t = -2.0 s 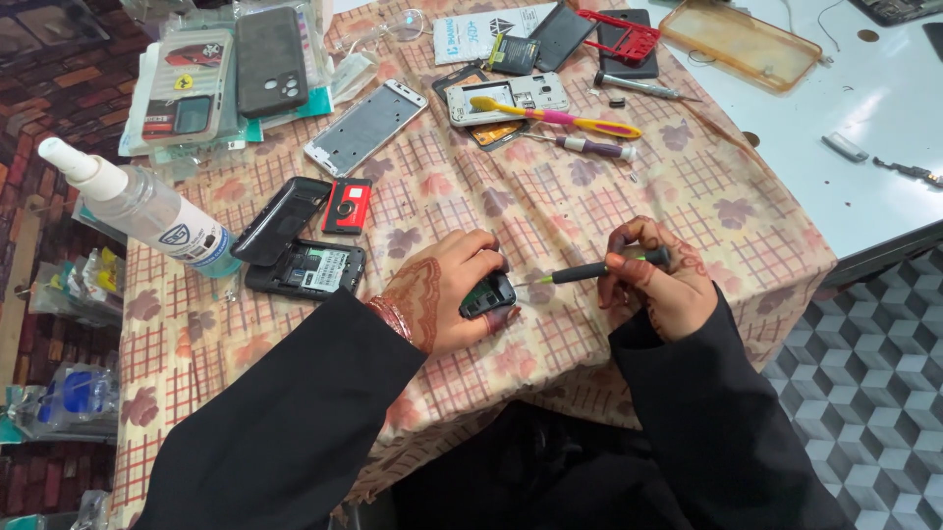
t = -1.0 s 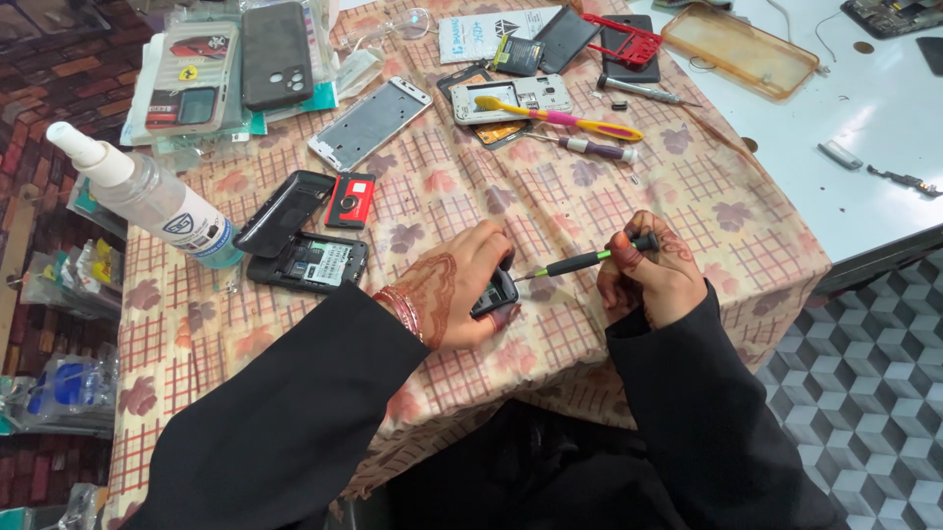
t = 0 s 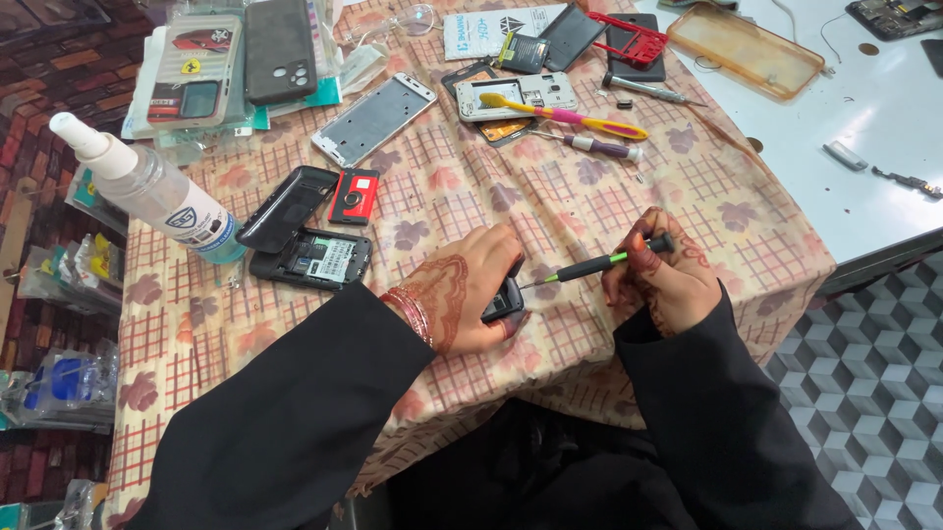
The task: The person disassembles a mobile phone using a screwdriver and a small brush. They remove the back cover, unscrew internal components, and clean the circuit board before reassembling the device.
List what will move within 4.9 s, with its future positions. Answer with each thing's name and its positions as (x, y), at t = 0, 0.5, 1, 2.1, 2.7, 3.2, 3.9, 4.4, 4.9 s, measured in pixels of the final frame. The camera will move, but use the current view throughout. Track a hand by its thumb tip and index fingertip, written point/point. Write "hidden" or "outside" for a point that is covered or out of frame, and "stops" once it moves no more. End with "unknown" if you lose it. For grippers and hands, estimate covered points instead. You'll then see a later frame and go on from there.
black and green screwdriver: (595, 265) (590, 260) (595, 259) (584, 272) (596, 266) (597, 277) (600, 283) (603, 283) (591, 301)
black plastic phone frame: (500, 300) (493, 291) (476, 292) (481, 286) (474, 282) (473, 282) (472, 284) (473, 281) (493, 276)
silver-edged phone body: (500, 300) (493, 291) (479, 295) (486, 289) (479, 285) (479, 285) (478, 285) (479, 283) (493, 279)
left hand: (509, 321)/(514, 250) (511, 317)/(499, 233) (482, 321)/(500, 247) (494, 319)/(508, 257) (503, 324)/(510, 243) (510, 327)/(521, 231) (492, 317)/(496, 215) (492, 312)/(494, 205) (491, 311)/(520, 267)
right hand: (636, 240)/(637, 243) (622, 244)/(629, 246) (630, 238)/(633, 242) (606, 263)/(622, 259) (626, 252)/(640, 249) (629, 258)/(637, 256) (620, 273)/(635, 275) (625, 276)/(643, 267) (603, 300)/(627, 298)

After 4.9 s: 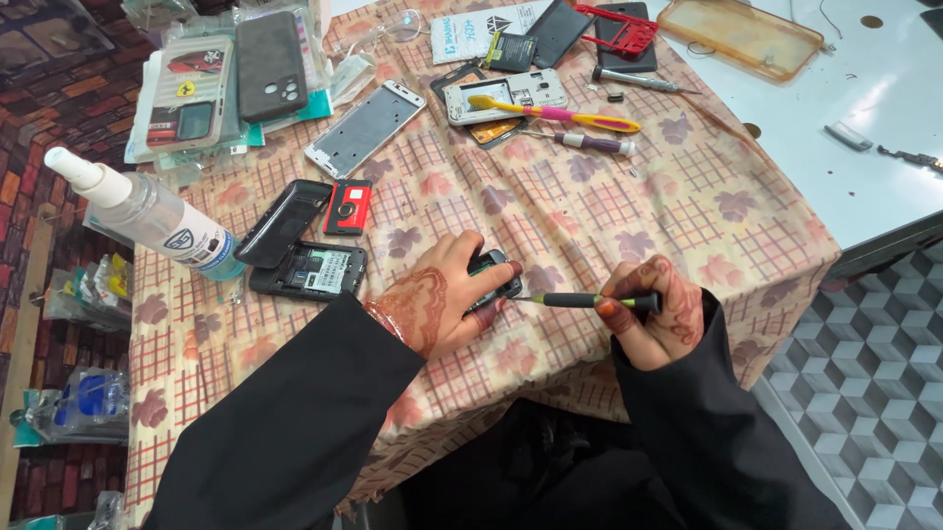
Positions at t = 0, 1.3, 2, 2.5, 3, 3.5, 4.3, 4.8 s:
black and green screwdriver: (585, 300) (531, 242) (537, 316) (536, 318) (535, 320) (562, 321) (598, 310) (566, 335)
black plastic phone frame: (486, 280) (482, 273) (483, 275) (486, 266) (481, 268) (466, 271) (473, 276) (449, 287)
silver-edged phone body: (486, 283) (482, 276) (483, 277) (486, 268) (481, 270) (466, 273) (473, 277) (451, 290)
green circuit board: hidden hidden hidden hidden (482, 270) (479, 271) (486, 292) (454, 293)
small round speaker in black holder: hidden hidden hidden hidden hidden hidden (446, 246) (480, 255)
left hand: (487, 315)/(513, 270) (494, 305)/(509, 254) (496, 304)/(504, 254) (480, 313)/(509, 259) (489, 299)/(488, 239) (473, 301)/(486, 245) (451, 307)/(506, 267) (455, 334)/(455, 245)
right hand: (597, 299)/(621, 296) (508, 253)/(531, 247) (540, 338)/(551, 340) (542, 339)/(561, 344) (540, 344)/(556, 347) (571, 334)/(590, 330) (622, 320)/(637, 313) (583, 346)/(600, 335)

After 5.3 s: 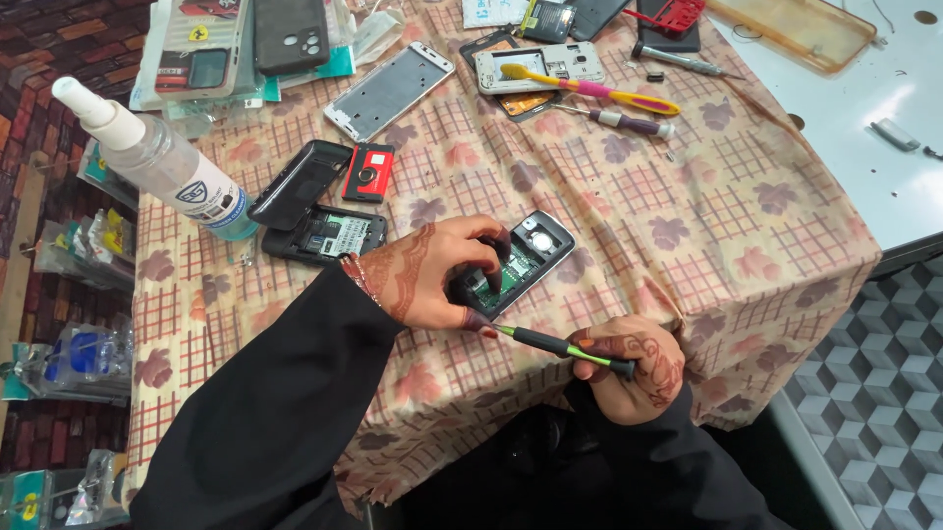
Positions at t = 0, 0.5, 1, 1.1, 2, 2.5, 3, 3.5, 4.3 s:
black and green screwdriver: (557, 346) (612, 318) (643, 306) (642, 306) (616, 308) (591, 342) (587, 331) stops
black plastic phone frame: (513, 266) (516, 264) (518, 262) (516, 261) (515, 260) (513, 261) (540, 263) (540, 262) (528, 214)
green circuit board: (510, 271) (511, 267) (513, 265) (511, 265) (508, 262) (507, 266) (508, 292) stops
small round speaker in black holder: (541, 241) (548, 249) (551, 250) (550, 250) (550, 249) (546, 244) (566, 256) stops
left hand: (474, 327)/(490, 282) (465, 318)/(487, 276) (463, 315)/(487, 275) (464, 314)/(488, 277) (458, 316)/(480, 281) (462, 324)/(481, 272) (477, 305)/(484, 268) (477, 314)/(475, 274) (481, 273)/(472, 241)
right hand: (570, 352)/(585, 340) (635, 333)/(656, 321) (656, 312)/(684, 310) (652, 310)/(682, 306) (633, 307)/(689, 290) (591, 351)/(604, 357) stops

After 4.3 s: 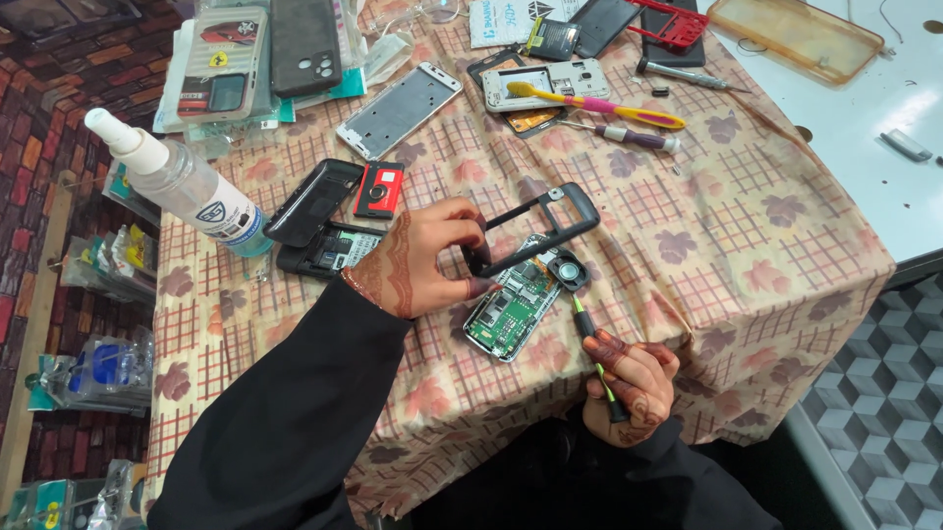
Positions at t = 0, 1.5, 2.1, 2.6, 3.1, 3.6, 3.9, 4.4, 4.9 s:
black plastic phone frame: (532, 230) (510, 219) (511, 218) (508, 211) (503, 203) (428, 153) (409, 218) (381, 307) (381, 307)
left hand: (485, 288)/(476, 257) (451, 212)/(444, 203) (444, 210)/(447, 196) (448, 211)/(448, 189) (442, 196)/(438, 175) (355, 156)/(364, 138) (352, 146)/(355, 137) (414, 192)/(367, 218) (418, 221)/(418, 204)

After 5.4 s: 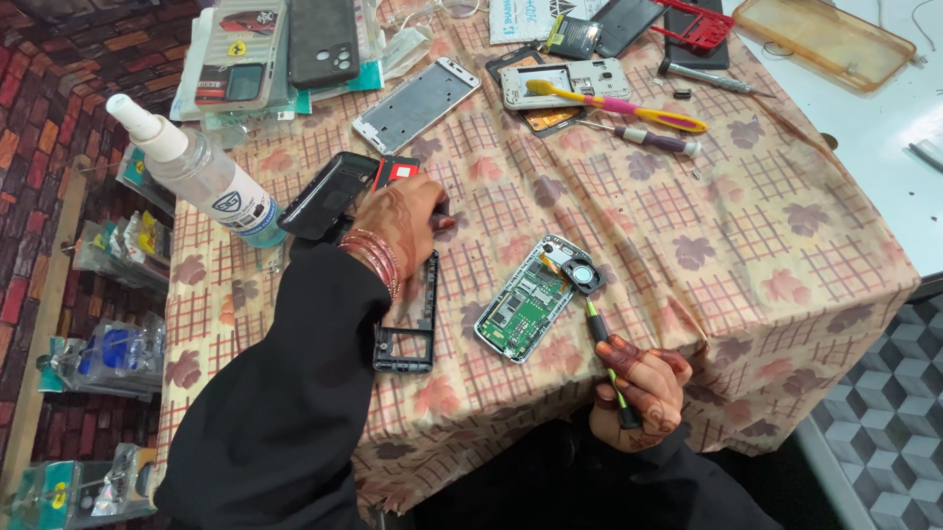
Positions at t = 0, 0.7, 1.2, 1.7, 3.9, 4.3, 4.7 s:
black and green screwdriver: (607, 353) (604, 353) (604, 355) (605, 354) (622, 485) (469, 222) (560, 102)
small round speaker in black holder: (584, 274) (583, 277) (583, 277) (583, 278) (636, 414) (450, 180) (437, 181)
left hand: (427, 213)/(441, 198) (461, 254)/(476, 235) (449, 236)/(467, 214) (445, 192)/(445, 173) (458, 183)/(476, 174) (455, 181)/(469, 178) (429, 167)/(443, 173)
right hand: (602, 372)/(624, 385) (600, 378)/(626, 388) (600, 381)/(626, 390) (599, 380)/(628, 393) outside (483, 279)/(473, 287) (554, 109)/(563, 88)

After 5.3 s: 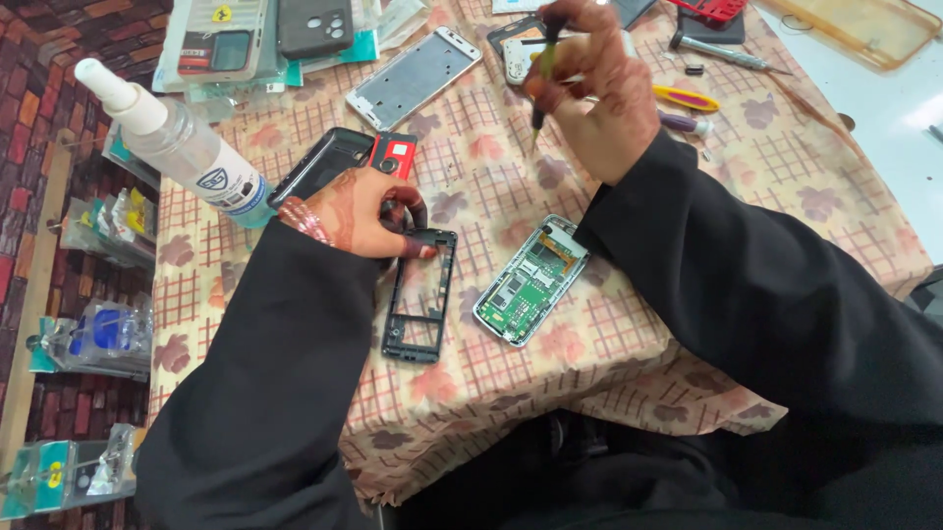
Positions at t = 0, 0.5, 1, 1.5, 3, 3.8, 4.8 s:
black and green screwdriver: (544, 81) (578, 164) (558, 181) (566, 165) (552, 128) (533, 136) (570, 120)
black plastic phone frame: (420, 294) (409, 212) (443, 307) stops
silver-edged phone body: (532, 281) (532, 281) (527, 277) (531, 258) (528, 244) (543, 247) (547, 251)
green circuit board: (528, 287) (528, 287) (524, 283) (521, 260) (515, 242) (526, 236) (529, 236)
small round speaker in black holder: hidden hidden hidden (433, 199) (462, 225) stops
left hand: (425, 255)/(413, 216) (380, 145)/(389, 162) (414, 215)/(398, 205) (445, 225)/(463, 181) (490, 288)/(501, 223) (515, 279)/(515, 180) (511, 270)/(496, 154)
right hand: (554, 90)/(571, 13) (596, 226)/(541, 144) (556, 225)/(516, 174) (560, 197)/(533, 158) (564, 97)/(571, 61) (558, 103)/(567, 70) (580, 112)/(594, 84)

